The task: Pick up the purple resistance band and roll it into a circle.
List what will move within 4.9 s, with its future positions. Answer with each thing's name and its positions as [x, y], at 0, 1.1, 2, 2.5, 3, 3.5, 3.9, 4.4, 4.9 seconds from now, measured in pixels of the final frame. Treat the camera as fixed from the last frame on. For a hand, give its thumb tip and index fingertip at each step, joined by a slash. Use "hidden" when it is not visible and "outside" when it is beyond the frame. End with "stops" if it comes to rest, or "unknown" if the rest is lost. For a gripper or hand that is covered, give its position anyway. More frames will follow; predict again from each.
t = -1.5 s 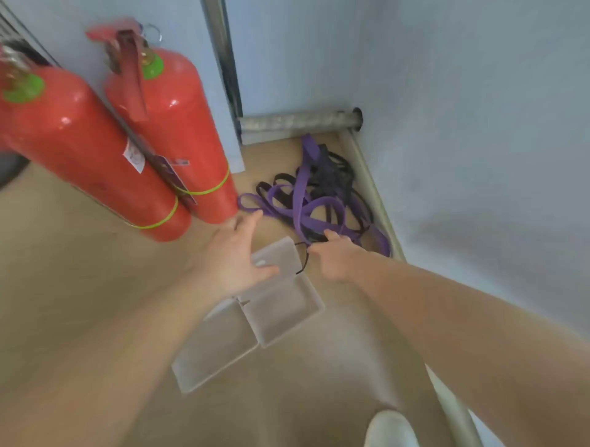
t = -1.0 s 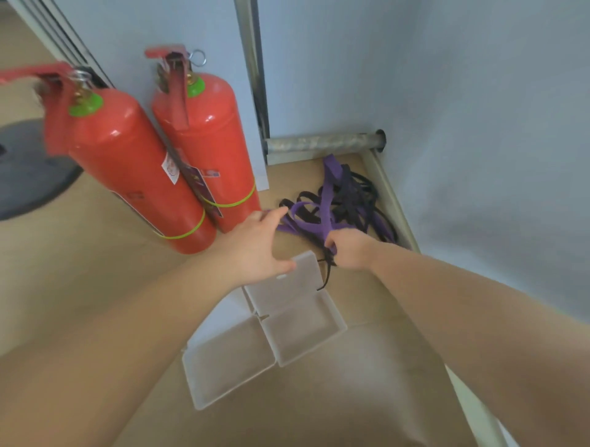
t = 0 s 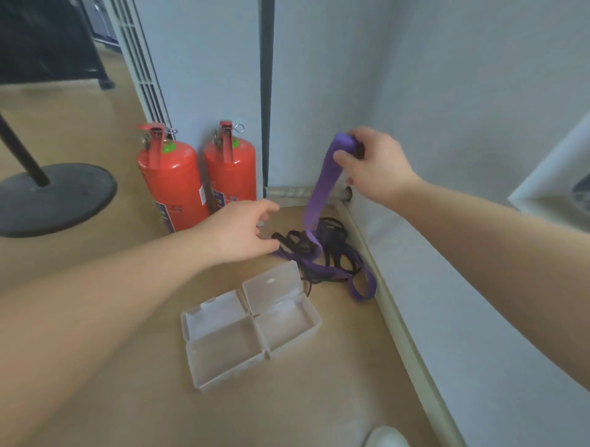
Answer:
purple resistance band: [316, 207] [385, 233] [337, 225] [325, 244] [374, 231] [364, 236] [358, 223] [376, 235] [370, 201]
left hand: [279, 244]/[280, 204] [390, 215]/[392, 194] [340, 204]/[348, 186] [332, 233]/[323, 225] [391, 215]/[384, 204] [388, 223]/[387, 185] [361, 250]/[354, 229] [386, 268]/[379, 241] [388, 206]/[381, 208]
right hand: [339, 154]/[341, 156] [346, 273]/[345, 218] [327, 242]/[338, 197] [394, 250]/[394, 244] [365, 269]/[348, 236] [360, 264]/[357, 224] [361, 252]/[360, 256] [377, 201]/[374, 178] [357, 275]/[340, 253]

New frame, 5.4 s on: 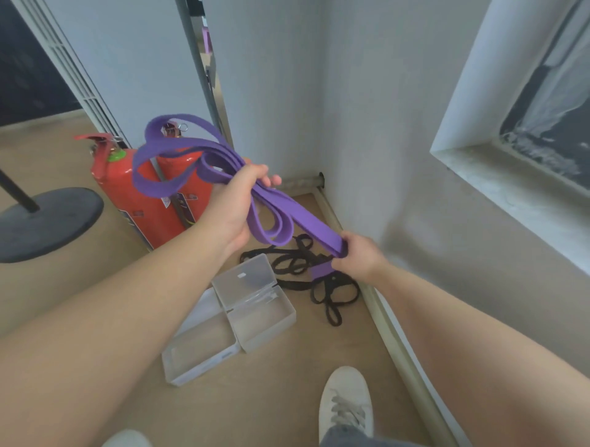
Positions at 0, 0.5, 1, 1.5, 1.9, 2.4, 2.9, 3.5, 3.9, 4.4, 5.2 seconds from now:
purple resistance band: [254, 189] [274, 217] [249, 211] [255, 210] [241, 202] [243, 219] [258, 243] [260, 249] [245, 248] [233, 250] [210, 284]
black resistance band: [313, 277] [291, 280] [277, 295] [280, 301] [263, 307] [298, 319] [291, 292] [295, 279] [271, 280] [282, 275] [295, 230]
left hand: [265, 174]/[259, 177] [290, 241]/[268, 219] [278, 229]/[267, 207] [271, 221]/[268, 205] [253, 211]/[249, 195] [252, 238]/[237, 214] [250, 267]/[235, 246] [256, 272]/[241, 254] [261, 251]/[251, 239] [258, 257]/[240, 240] [231, 297]/[203, 283]
right hand: [334, 262]/[333, 248] [300, 208]/[310, 206] [275, 216]/[250, 213] [313, 244]/[289, 229] [295, 310]/[262, 273] [310, 302]/[299, 285] [307, 269]/[309, 255] [311, 231]/[300, 225] [300, 250]/[280, 244] [303, 226]/[300, 231] [337, 168]/[337, 151]

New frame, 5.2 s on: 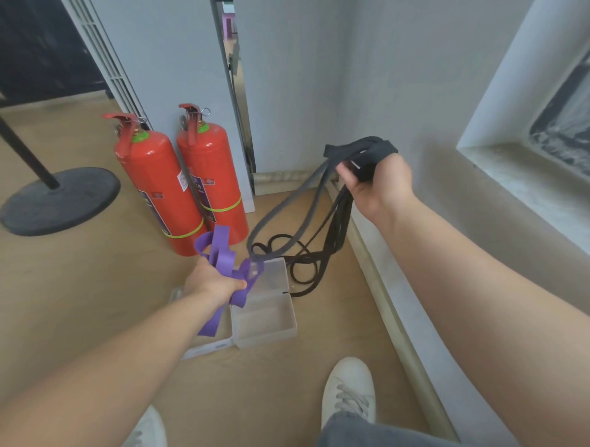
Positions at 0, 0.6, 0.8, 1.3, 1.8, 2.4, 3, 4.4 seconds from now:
purple resistance band: [226, 267] [249, 255] [252, 265] [265, 251] [300, 235] [337, 250] [324, 283] [328, 289]
black resistance band: [330, 212] [325, 279] [327, 289] [309, 265] stops
left hand: [245, 281]/[218, 266] [269, 263]/[251, 244] [268, 263]/[251, 245] [274, 259]/[265, 235] [300, 232]/[298, 205] [327, 143]/[324, 125] [298, 178]/[307, 164] [287, 213]/[279, 189]
right hand: [360, 160]/[361, 143] [334, 238]/[345, 234] [341, 259]/[349, 258] [319, 225]/[326, 195] [327, 205]/[318, 201] [326, 160]/[324, 129] [298, 196]/[305, 176] [285, 198]/[292, 189]

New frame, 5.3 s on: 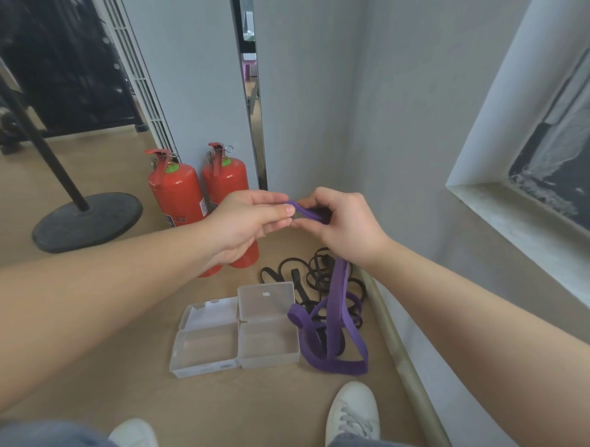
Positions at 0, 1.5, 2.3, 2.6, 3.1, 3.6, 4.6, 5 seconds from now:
purple resistance band: [334, 313] [339, 315] [338, 325] [343, 321] [325, 316] [329, 322] [312, 306] [334, 305]
left hand: [291, 210]/[288, 198] [294, 223]/[290, 204] [300, 266]/[282, 244] [297, 238]/[270, 223] [289, 218]/[259, 212] [293, 243]/[265, 229] [287, 221]/[258, 220] [288, 236]/[264, 216]
right hand: [293, 219]/[301, 211] [297, 223]/[297, 218] [296, 257]/[283, 248] [296, 236]/[292, 224] [293, 229]/[290, 208] [296, 247]/[282, 229] [290, 231]/[287, 208] [289, 242]/[295, 219]

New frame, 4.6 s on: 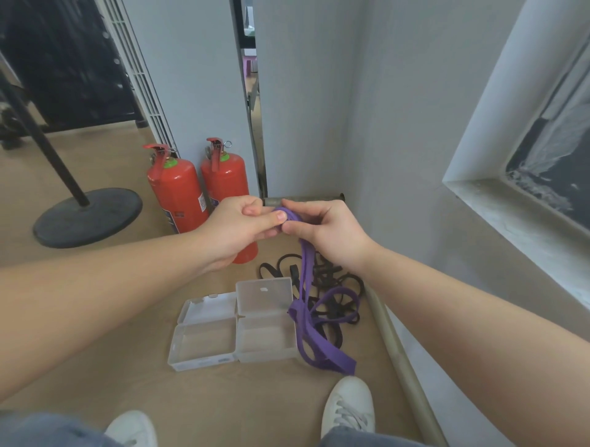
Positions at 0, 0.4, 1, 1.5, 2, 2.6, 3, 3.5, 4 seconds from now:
purple resistance band: [307, 300] [328, 299] [315, 304] [300, 294] [313, 296] [308, 298] [303, 290] stops
left hand: [282, 216]/[253, 214] [284, 230]/[259, 210] [284, 235]/[283, 217] [279, 216]/[284, 209] [284, 233]/[285, 219] [285, 244]/[286, 226] [280, 221]/[287, 212] [279, 228]/[281, 219] [284, 245]/[286, 227]
right hand: [286, 226]/[283, 203] [285, 236]/[290, 214] [285, 235]/[287, 230] [284, 227]/[280, 212] [287, 234]/[283, 222] [286, 247]/[281, 235] [288, 227]/[283, 213] [284, 229]/[283, 208] [285, 246]/[281, 232]

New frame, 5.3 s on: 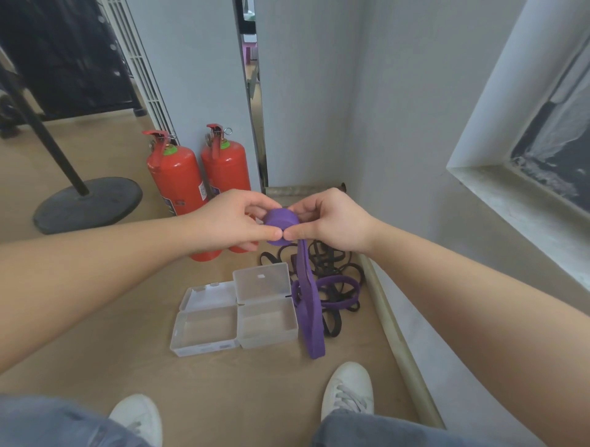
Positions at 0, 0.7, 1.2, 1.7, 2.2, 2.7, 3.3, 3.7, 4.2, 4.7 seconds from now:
purple resistance band: [303, 267] [301, 264] [304, 259] [297, 249] [295, 256] [300, 258] [301, 246] [296, 250] [295, 236] [293, 238]
left hand: [281, 233]/[286, 214] [282, 231]/[285, 212] [281, 223]/[287, 215] [276, 215]/[280, 209] [278, 227]/[280, 221] [284, 237]/[283, 222] [279, 216]/[282, 201] [284, 219]/[280, 215] [275, 208]/[279, 204] [284, 217]/[285, 206]
right hand: [283, 235]/[280, 218] [289, 232]/[284, 217] [292, 229]/[285, 212] [287, 229]/[282, 211] [284, 239]/[280, 222] [282, 237]/[281, 224] [295, 218]/[300, 207] [282, 220]/[284, 207] [291, 218]/[288, 194] [288, 221]/[292, 199]

